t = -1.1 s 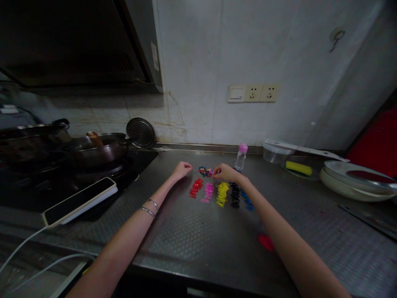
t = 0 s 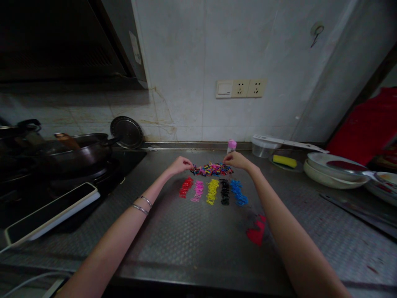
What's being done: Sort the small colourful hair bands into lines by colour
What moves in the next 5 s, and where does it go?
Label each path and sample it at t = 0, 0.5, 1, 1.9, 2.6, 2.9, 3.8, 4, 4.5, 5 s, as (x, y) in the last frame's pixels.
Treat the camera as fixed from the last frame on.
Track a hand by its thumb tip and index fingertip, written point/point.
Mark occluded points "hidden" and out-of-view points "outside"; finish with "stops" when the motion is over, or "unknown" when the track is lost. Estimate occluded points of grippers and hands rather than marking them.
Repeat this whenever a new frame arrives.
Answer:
small pink hair band: (192, 167) (201, 177) hidden hidden hidden hidden hidden hidden hidden hidden
small pink hair band: hidden hidden hidden (223, 164) (199, 178) hidden hidden hidden hidden hidden
small pink hair band: hidden hidden hidden hidden hidden hidden (198, 167) (198, 167) (198, 180) hidden
left hand: (193, 167)/(194, 168) (199, 179)/(202, 180) (206, 183)/(207, 184) (200, 180)/(202, 182) (191, 169)/(191, 170) (194, 168)/(195, 168) (199, 166)/(200, 166) (196, 165)/(199, 165) (197, 181)/(199, 182) (195, 175)/(197, 178)
right hand: (225, 163)/(223, 164) (227, 172)/(224, 171) (226, 172)/(224, 173) (225, 168)/(223, 168) (205, 180)/(200, 181) (214, 167)/(212, 168) (223, 162)/(221, 163) (225, 163)/(223, 165) (216, 173)/(213, 173) (210, 175)/(209, 175)

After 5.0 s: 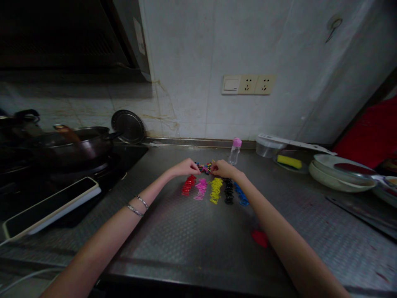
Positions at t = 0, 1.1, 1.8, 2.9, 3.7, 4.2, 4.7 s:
small red hair band: hidden (186, 163) (185, 166) (189, 178) hidden hidden hidden
small black hair band: hidden hidden hidden hidden (193, 165) (194, 166) (202, 163)
left hand: (199, 173)/(200, 176) (188, 162)/(188, 164) (186, 166)/(187, 167) (188, 179)/(188, 180) (193, 168)/(195, 167) (193, 168)/(195, 168) (202, 166)/(203, 167)
right hand: (214, 173)/(212, 173) (206, 167)/(205, 168) (207, 165)/(204, 166) (220, 160)/(218, 161) (228, 157)/(225, 157) (230, 156)/(228, 157) (232, 163)/(229, 164)

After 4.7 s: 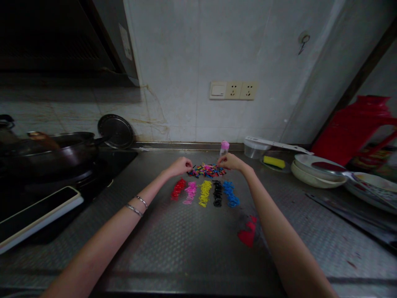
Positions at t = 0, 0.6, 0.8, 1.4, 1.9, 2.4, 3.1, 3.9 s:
small black hair band: (192, 167) (217, 186) hidden hidden hidden hidden hidden hidden
small blue hair band: hidden hidden hidden (216, 173) (223, 183) hidden hidden hidden
left hand: (192, 169)/(193, 170) (214, 188)/(216, 189) (213, 181)/(214, 181) (187, 162)/(187, 164) (193, 172)/(195, 172) (194, 175)/(197, 175) (208, 179)/(210, 180) (199, 179)/(200, 182)
right hand: (220, 166)/(218, 167) (216, 176)/(213, 176) (216, 177)/(213, 177) (219, 174)/(218, 176) (224, 185)/(222, 184) (222, 178)/(221, 178) (231, 178)/(229, 179) (239, 180)/(235, 180)

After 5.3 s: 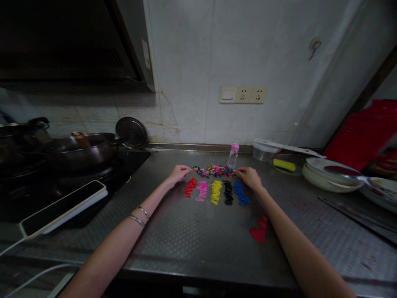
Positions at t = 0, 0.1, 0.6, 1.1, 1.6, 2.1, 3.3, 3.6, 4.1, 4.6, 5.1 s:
small pink hair band: (236, 172) (236, 172) (208, 182) (207, 187) hidden hidden hidden hidden hidden hidden hidden
small red hair band: hidden hidden hidden hidden hidden hidden hidden hidden (232, 172) (234, 171) (191, 184)
left hand: (192, 170)/(193, 171) (192, 170)/(193, 172) (192, 170)/(192, 172) (192, 172)/(193, 173) (199, 175)/(203, 174) (201, 173)/(202, 174) (198, 168)/(197, 172) (189, 167)/(189, 171) (187, 168)/(188, 172) stops
right hand: (236, 171)/(236, 172) (236, 171)/(236, 172) (210, 182)/(209, 184) (211, 188)/(210, 189) (225, 178)/(224, 179) (230, 176)/(229, 178) (236, 176)/(232, 175) (234, 176)/(232, 175) (233, 175)/(232, 175) (234, 171)/(233, 173) (194, 187)/(192, 188)

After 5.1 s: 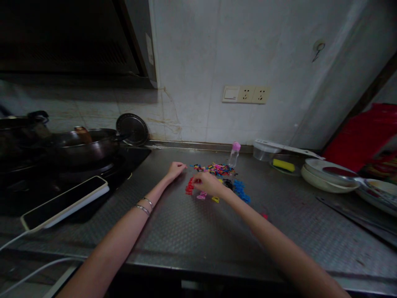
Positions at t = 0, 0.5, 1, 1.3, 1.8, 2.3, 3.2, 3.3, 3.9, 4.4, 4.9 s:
small blue hair band: (190, 166) (190, 166) (190, 166) (190, 166) (190, 165) (236, 181) hidden hidden hidden hidden hidden
left hand: (186, 166)/(187, 169) (186, 166)/(187, 169) (187, 168)/(188, 170) (189, 167)/(189, 165) (190, 166)/(192, 167) (232, 182)/(234, 183) (206, 169)/(206, 171) (197, 166)/(196, 168) (190, 167)/(190, 168) stops
right hand: (195, 185)/(194, 185) (218, 177)/(218, 179) (243, 177)/(242, 180) (243, 178)/(241, 180) (243, 178)/(241, 181) (243, 178)/(241, 181) (243, 178)/(241, 181) (243, 178)/(241, 180) (240, 174)/(237, 172) (238, 173)/(237, 173) (232, 177)/(230, 178)

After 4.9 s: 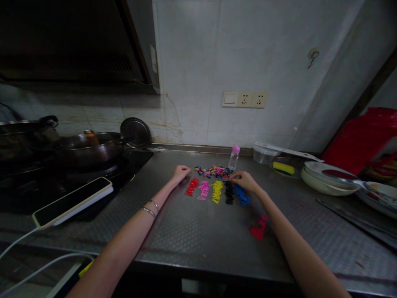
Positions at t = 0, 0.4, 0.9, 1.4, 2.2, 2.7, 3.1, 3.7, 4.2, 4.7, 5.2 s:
small black hair band: hidden hidden (211, 171) (210, 172) (232, 193) hidden hidden hidden hidden hidden hidden
left hand: (190, 170)/(191, 172) (201, 172)/(201, 173) (208, 177)/(209, 178) (208, 173)/(210, 174) (229, 194)/(231, 195) (196, 164)/(196, 167) (191, 164)/(191, 168) stops
right hand: (232, 179)/(230, 180) (238, 178)/(236, 179) (239, 178)/(237, 179) (239, 178)/(236, 179) (239, 178)/(237, 179) (239, 178)/(237, 179) (239, 175)/(237, 175) (235, 172)/(234, 173) (233, 172)/(233, 173) (235, 170)/(235, 171) (232, 174)/(231, 175)

